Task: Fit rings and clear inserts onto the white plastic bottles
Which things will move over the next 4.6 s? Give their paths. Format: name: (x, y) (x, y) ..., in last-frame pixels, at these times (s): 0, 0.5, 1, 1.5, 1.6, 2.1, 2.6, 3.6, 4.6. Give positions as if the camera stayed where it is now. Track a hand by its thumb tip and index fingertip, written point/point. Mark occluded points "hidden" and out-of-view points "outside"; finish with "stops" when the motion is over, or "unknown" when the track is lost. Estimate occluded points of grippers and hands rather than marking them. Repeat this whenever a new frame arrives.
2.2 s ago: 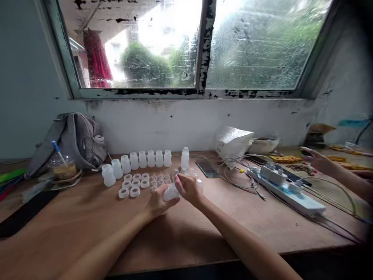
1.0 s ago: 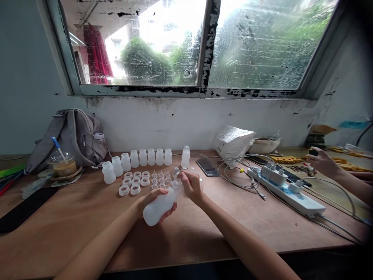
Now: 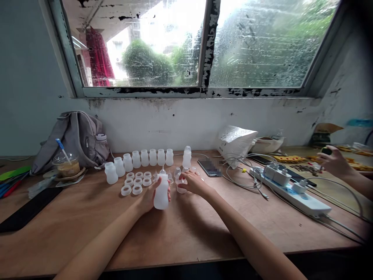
white plastic bottle: (161, 195) (168, 200) (164, 208) (164, 207) (165, 208) (164, 201) (161, 193) (163, 181) (177, 158)
white screw ring: (163, 178) (169, 188) (171, 190) (173, 188) (173, 190) (172, 182) (175, 179) (170, 199) (168, 199)
clear silicone nipple insert: (163, 170) (167, 174) (172, 177) (176, 181) (177, 183) (176, 176) (179, 176) (170, 196) (168, 196)
left hand: (161, 178)/(170, 183) (178, 199)/(174, 188) (172, 203)/(177, 201) (169, 203)/(177, 199) (172, 204)/(179, 201) (171, 193)/(174, 195) (166, 184)/(170, 185) (168, 186)/(165, 174) (173, 203)/(172, 194)
right hand: (179, 185)/(180, 181) (167, 181)/(174, 185) (168, 182)/(169, 187) (178, 171)/(178, 176) (178, 172)/(180, 179) (179, 171)/(177, 173) (180, 170)/(179, 170) (176, 177)/(173, 170) (180, 155)/(180, 154)

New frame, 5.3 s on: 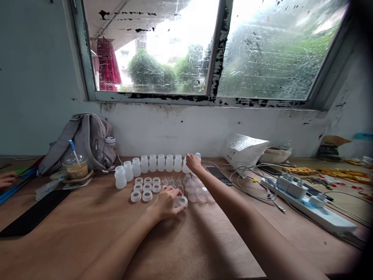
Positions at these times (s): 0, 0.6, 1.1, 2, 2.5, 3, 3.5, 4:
white screw ring: (182, 201) (165, 195) (166, 203) (167, 201) (161, 199) stops
clear silicone nipple insert: (182, 199) (167, 195) (169, 198) (179, 202) (184, 189) (185, 194) stops
left hand: (185, 207)/(184, 198) (164, 202)/(170, 189) (169, 207)/(173, 192) (170, 206)/(170, 191) (165, 203)/(163, 198) (161, 201)/(159, 199) (159, 200)/(157, 197) (159, 198)/(159, 195)
right hand: (188, 160)/(187, 158) (169, 204)/(168, 192) (173, 203)/(168, 198) (174, 201)/(169, 196) (181, 188)/(179, 184) (184, 193)/(183, 191) (181, 193)/(181, 189) (193, 166)/(194, 159)

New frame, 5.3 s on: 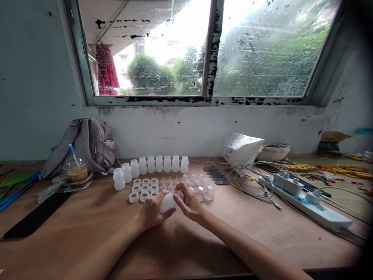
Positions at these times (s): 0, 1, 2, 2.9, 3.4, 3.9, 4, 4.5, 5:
white plastic bottle: (168, 203) (167, 213) (157, 226) (155, 225) (161, 202) (164, 196) (165, 197) (165, 202) (159, 211)
white screw ring: hidden (179, 207) (175, 212) (172, 213) (160, 185) (169, 188) (171, 190) (173, 197) (172, 197)
clear silicone nipple insert: hidden hidden (180, 208) (177, 209) (160, 177) (173, 183) (175, 186) (176, 193) (176, 193)
clear plastic bottle cap: (180, 194) (184, 204) hidden (211, 182) (209, 191) stops
left hand: (174, 210)/(172, 194) (179, 218)/(177, 211) (169, 211)/(176, 226) (168, 209)/(172, 221) (164, 196)/(166, 189) (170, 201)/(166, 187) (170, 203)/(167, 188) (171, 209)/(167, 196) (169, 209)/(169, 203)
right hand: (175, 196)/(175, 193) (183, 196)/(186, 206) unknown

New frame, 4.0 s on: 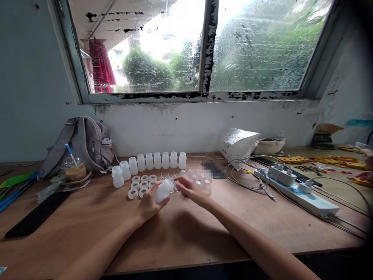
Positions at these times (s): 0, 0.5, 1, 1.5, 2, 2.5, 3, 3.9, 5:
white plastic bottle: (163, 192) (163, 197) (157, 205) (158, 205) (159, 205) (160, 204) (158, 186) (184, 167) (191, 162)
white screw ring: (168, 185) (170, 191) (169, 191) (171, 191) (171, 191) (177, 186) (174, 196) (171, 206) (164, 196)
clear silicone nipple insert: (173, 181) (174, 188) (174, 188) (176, 186) (177, 186) (181, 182) (175, 193) (171, 202) (164, 193)
left hand: (168, 198)/(164, 183) (169, 203)/(165, 191) (167, 203)/(167, 197) (165, 199)/(168, 199) (166, 199)/(169, 199) (167, 195)/(169, 196) (157, 183)/(161, 181) (169, 198)/(167, 184) (167, 201)/(167, 191)
right hand: (178, 183)/(175, 182) (171, 190)/(175, 192) (173, 195)/(169, 188) (180, 180)/(183, 185) (180, 181)/(181, 184) (184, 177)/(183, 178) (175, 190)/(176, 191) (187, 172)/(191, 164) (186, 160)/(186, 161)

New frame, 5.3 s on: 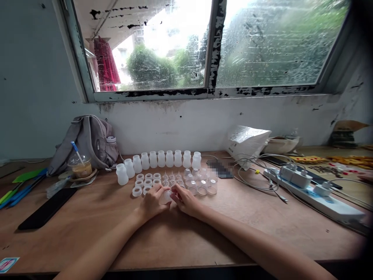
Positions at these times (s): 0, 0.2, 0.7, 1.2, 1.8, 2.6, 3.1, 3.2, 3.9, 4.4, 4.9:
white screw ring: hidden hidden hidden (158, 191) (158, 191) (159, 192) (164, 189) (166, 191) (166, 198) (168, 197) (171, 193)
white screw ring: (167, 197) (167, 197) (168, 199) (130, 173) (131, 183) stops
clear silicone nipple insert: (169, 193) (170, 193) (169, 194) (171, 195) (170, 195) (169, 196) (167, 201) (167, 201) (167, 195) (168, 191) (171, 190)
left hand: (169, 200)/(171, 189) (169, 201)/(172, 190) (169, 203)/(171, 190) (134, 175)/(133, 175) (131, 186)/(131, 185) (161, 195)/(160, 193) (163, 194)/(163, 188) (166, 198)/(166, 186) (169, 205)/(166, 194) (167, 193)/(167, 194) (166, 194)/(171, 190)
right hand: (172, 197)/(171, 194) (173, 196)/(173, 194) (176, 201)/(171, 198) (175, 198)/(170, 191) (175, 196)/(174, 197) (175, 198)/(170, 197) (178, 197)/(170, 197) (179, 195)/(171, 194) (180, 195)/(172, 195) (178, 200)/(171, 194) (177, 194)/(176, 193)

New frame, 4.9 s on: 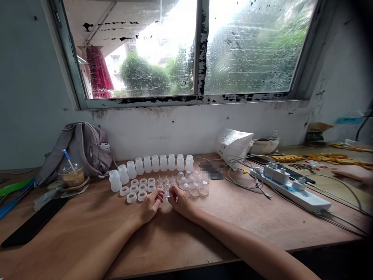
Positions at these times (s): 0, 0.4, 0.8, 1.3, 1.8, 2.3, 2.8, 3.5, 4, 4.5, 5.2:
white plastic bottle: (115, 181) (115, 181) (115, 181) (115, 181) (114, 179) (129, 177) (156, 188) stops
white screw ring: (165, 197) (165, 197) (168, 198) (174, 193) (168, 188) (167, 185) (166, 187) stops
clear silicone nipple insert: (166, 193) (166, 193) (168, 194) (173, 189) (171, 186) (171, 185) (171, 187) stops
left hand: (160, 198)/(165, 194) (160, 206)/(166, 198) (161, 208)/(167, 201) (152, 190)/(156, 184) (123, 174)/(107, 170) (134, 178)/(127, 170) (155, 192)/(156, 181) stops
right hand: (172, 197)/(170, 196) (172, 197)/(170, 194) (171, 197)/(169, 194) (173, 193)/(169, 189) (171, 194)/(169, 181) (173, 188)/(170, 183) (172, 189)/(170, 184) (174, 189)/(174, 187) (173, 188)/(174, 190) (175, 187)/(174, 188) (174, 188)/(174, 187)

